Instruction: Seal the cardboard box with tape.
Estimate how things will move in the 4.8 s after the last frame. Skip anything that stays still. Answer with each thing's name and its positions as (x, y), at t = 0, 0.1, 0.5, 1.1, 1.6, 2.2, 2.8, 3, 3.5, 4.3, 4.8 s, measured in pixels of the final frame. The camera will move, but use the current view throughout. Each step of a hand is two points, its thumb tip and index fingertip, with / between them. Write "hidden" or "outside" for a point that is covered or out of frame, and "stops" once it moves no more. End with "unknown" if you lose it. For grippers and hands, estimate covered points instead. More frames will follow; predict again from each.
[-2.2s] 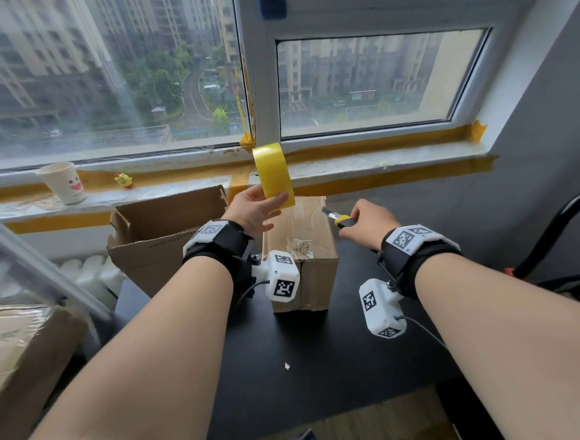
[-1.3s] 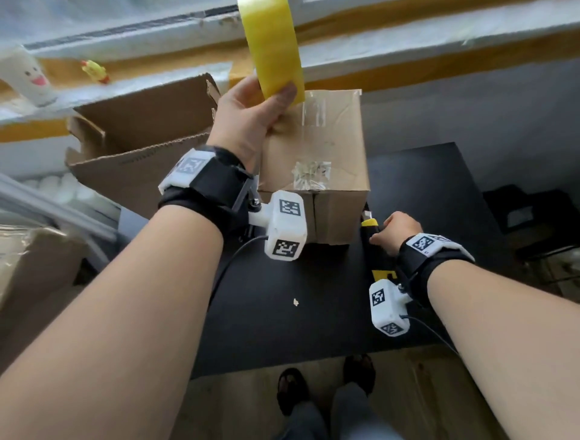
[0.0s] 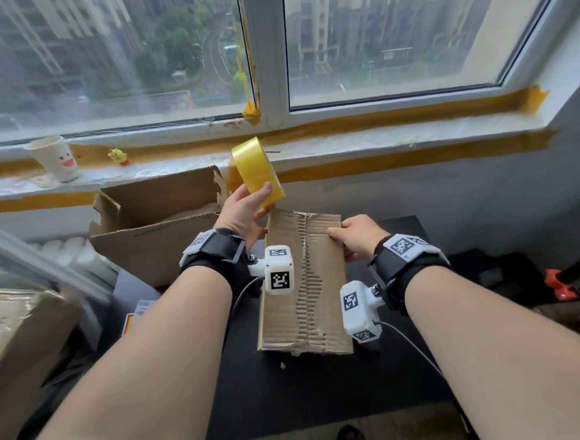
yellow tape roll: (257, 171) (259, 174) (277, 212) (315, 178) (320, 220) (242, 208) stops
cardboard box with torn corrugated seam: (305, 281) (301, 289) (300, 296) (317, 280) stops
plain cardboard box: (159, 225) (159, 225) (159, 225) (159, 225) (159, 225) (159, 225) (152, 242) (159, 249) (166, 249) (163, 249) (170, 249)
left hand: (272, 185)/(272, 180) (274, 189)/(273, 184) (284, 227)/(289, 220) (316, 211)/(309, 203) (285, 226)/(293, 203) (133, 172)/(149, 163) (114, 235)/(119, 235) (124, 235)/(121, 233) (130, 227)/(121, 226) (153, 226)/(157, 227) (156, 246)/(145, 240)
right hand: (326, 232)/(332, 244) (327, 244)/(327, 246) (314, 263)/(326, 274) (348, 206)/(347, 220) (330, 213)/(340, 220) (258, 174)/(269, 191) (239, 228)/(241, 230) (243, 226)/(244, 231) (222, 232)/(219, 196) (229, 195)/(237, 211) (226, 229)/(234, 217)

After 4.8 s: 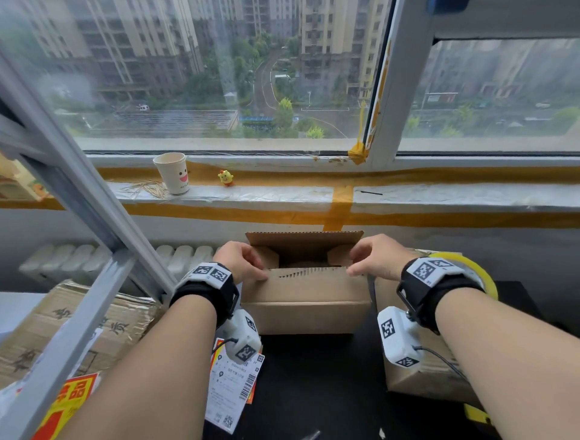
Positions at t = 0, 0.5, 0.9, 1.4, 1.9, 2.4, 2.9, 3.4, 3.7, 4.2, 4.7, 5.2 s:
yellow tape roll: (466, 275) (466, 275) (466, 275) (469, 291) (444, 258) (401, 233) (392, 241) (391, 241) (393, 244) (389, 236) (394, 234) (393, 242)
plain cardboard box: (306, 289) (308, 289) (315, 289) (317, 286) (325, 296) stops
left hand: (269, 276)/(259, 268) (264, 274)/(272, 250) (287, 272)/(286, 260) (323, 263)/(329, 267) (364, 228)/(360, 248) (357, 205)/(353, 217) (350, 205)/(354, 203) (346, 198)/(352, 200) (347, 196)/(347, 198) (334, 195)/(337, 194) (347, 192)/(351, 197) (340, 200)/(342, 204)
right hand: (344, 271)/(348, 258) (351, 243)/(357, 230) (381, 255)/(370, 257) (462, 278)/(450, 256) (433, 250)/(432, 237) (382, 211)/(384, 208) (369, 236)/(368, 237) (371, 254)/(369, 252) (371, 253)/(369, 255) (369, 243)/(365, 250) (370, 242)/(365, 250) (370, 244)/(366, 257)

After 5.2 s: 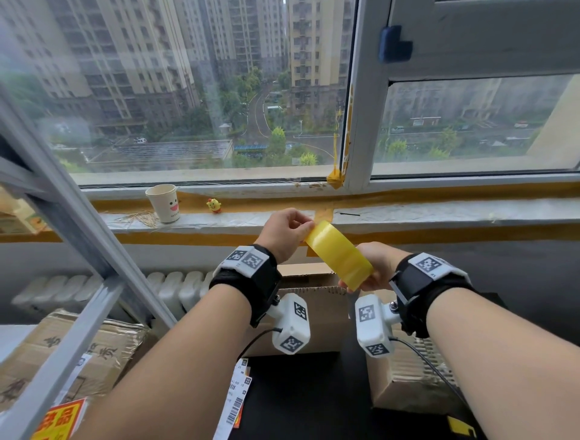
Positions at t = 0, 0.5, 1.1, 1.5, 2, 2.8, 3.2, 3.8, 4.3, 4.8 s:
yellow tape roll: (339, 255) (301, 234) (293, 272) (288, 269) (276, 279) (265, 284) (259, 282) (296, 275) (299, 271) (282, 264)
plain cardboard box: (304, 310) (304, 310) (304, 310) (304, 310) (304, 310) (304, 310) (304, 310) (285, 310) (286, 307) (264, 301)
left hand: (311, 222)/(313, 226) (260, 234)/(265, 234) (267, 285)/(268, 291) (261, 283)/(268, 285) (212, 290)/(215, 292) (236, 303)/(225, 306) (240, 289)/(231, 295) (240, 288)/(235, 296) (237, 282)/(232, 294) (223, 277)/(214, 284)
right hand: (345, 261)/(342, 273) (328, 206)/(323, 232) (306, 282)/(307, 262) (295, 273)/(297, 258) (285, 280)/(283, 265) (261, 282)/(261, 266) (264, 286)/(265, 261) (307, 274)/(315, 254) (310, 275)/(321, 276) (293, 261)/(299, 258)

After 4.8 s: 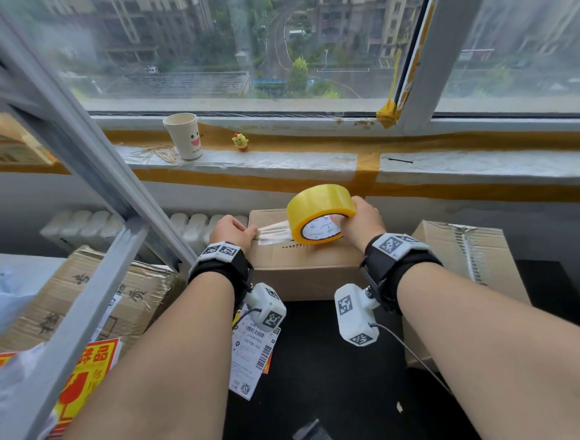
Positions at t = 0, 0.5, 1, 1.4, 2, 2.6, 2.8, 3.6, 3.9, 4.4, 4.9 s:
yellow tape roll: (321, 214) (356, 216) (358, 214) (399, 220) (399, 224) (402, 231) (399, 233) (394, 243) (394, 242) (399, 191) (383, 169)
plain cardboard box: (306, 257) (313, 255) (312, 257) (312, 257) (310, 257) (308, 255) (307, 255) (303, 252) (303, 252) (328, 241) (344, 243)
left hand: (253, 225)/(244, 232) (253, 228)/(244, 242) (253, 227)/(242, 241) (253, 226)/(243, 240) (252, 227)/(242, 241) (249, 227)/(239, 243) (249, 228)/(239, 242) (376, 237)/(354, 201) (372, 285)/(379, 212) (375, 241)/(365, 188) (378, 230)/(348, 185)
right hand: (334, 212)/(340, 209) (381, 214)/(385, 201) (374, 215)/(377, 225) (424, 222)/(427, 200) (433, 229)/(432, 203) (439, 236)/(433, 207) (438, 238)/(429, 210) (426, 242)/(425, 223) (425, 236)/(423, 219) (436, 180)/(433, 157) (380, 183)/(400, 189)

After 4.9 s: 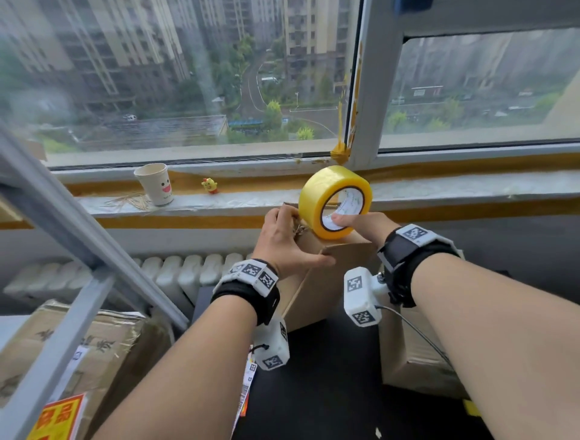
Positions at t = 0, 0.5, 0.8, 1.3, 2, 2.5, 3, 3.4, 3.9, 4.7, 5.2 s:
yellow tape roll: (335, 202) (324, 214) (305, 227) (311, 238) (309, 250) (305, 248) (308, 243) (310, 245) (301, 241) (324, 254) (321, 250)
yellow and black utility knife: (472, 408) (472, 408) (472, 408) (472, 408) (472, 408) (472, 408) (472, 408) (472, 408) (472, 406) (520, 296) (423, 321)
plain cardboard box: (308, 272) (299, 280) (291, 294) (299, 300) (307, 307) (308, 315) (316, 315) (321, 311) (320, 305) (326, 309) (326, 309)
left hand: (331, 258)/(304, 220) (290, 250)/(271, 232) (285, 282)/(277, 253) (301, 294)/(291, 265) (315, 298)/(306, 250) (325, 295)/(300, 253) (328, 291)/(308, 259) (324, 292)/(312, 271) (314, 290)/(305, 270) (358, 285)/(331, 261) (335, 236)/(327, 246)
right hand: (333, 215)/(354, 218) (329, 208)/(336, 213) (314, 218)/(316, 225) (313, 235)/(312, 234) (325, 240)/(336, 232) (335, 275)/(330, 255) (450, 273)/(444, 271) (502, 346)/(488, 342) (474, 384)/(470, 378) (496, 303)/(508, 314) (406, 328)/(400, 315)

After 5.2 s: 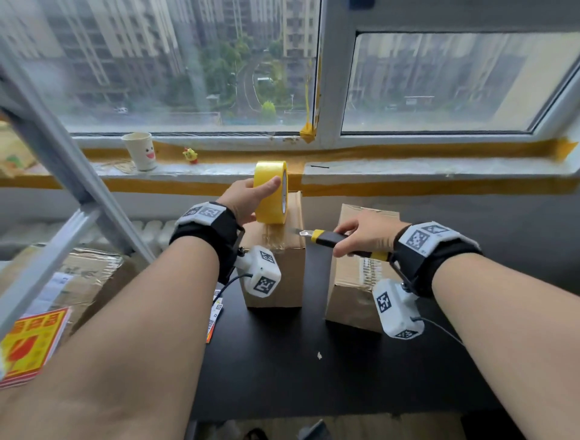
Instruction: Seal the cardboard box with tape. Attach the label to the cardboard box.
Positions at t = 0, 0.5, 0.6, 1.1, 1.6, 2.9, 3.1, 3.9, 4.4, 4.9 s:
yellow tape roll: (271, 191) (267, 189) (269, 188) (270, 187) (258, 181) (466, 244) (448, 266) (424, 265) (424, 265) hidden
yellow and black utility knife: (343, 242) (299, 232) (301, 232) (303, 229) (329, 219) (491, 260) (471, 280) (421, 277) hidden hidden
plain cardboard box: (275, 249) (275, 249) (275, 249) (275, 249) (275, 249) (275, 249) (275, 249) (275, 249) (277, 240) (267, 240)
left hand: (281, 178)/(276, 190) (281, 178)/(282, 187) (282, 178)/(283, 186) (283, 178)/(287, 183) (278, 175)/(269, 171) (373, 251)/(364, 222) (371, 257)/(366, 227) (368, 253)/(369, 232) (317, 217)/(306, 195) (274, 210)/(230, 189)
right hand: (333, 252)/(332, 246) (302, 245)/(320, 241) (303, 244)/(320, 246) (307, 242)/(321, 244) (326, 228)/(339, 238) (462, 252)/(463, 272) (441, 276)/(449, 292) (408, 290)/(425, 291) (410, 244)/(413, 249) (339, 227)/(337, 233)

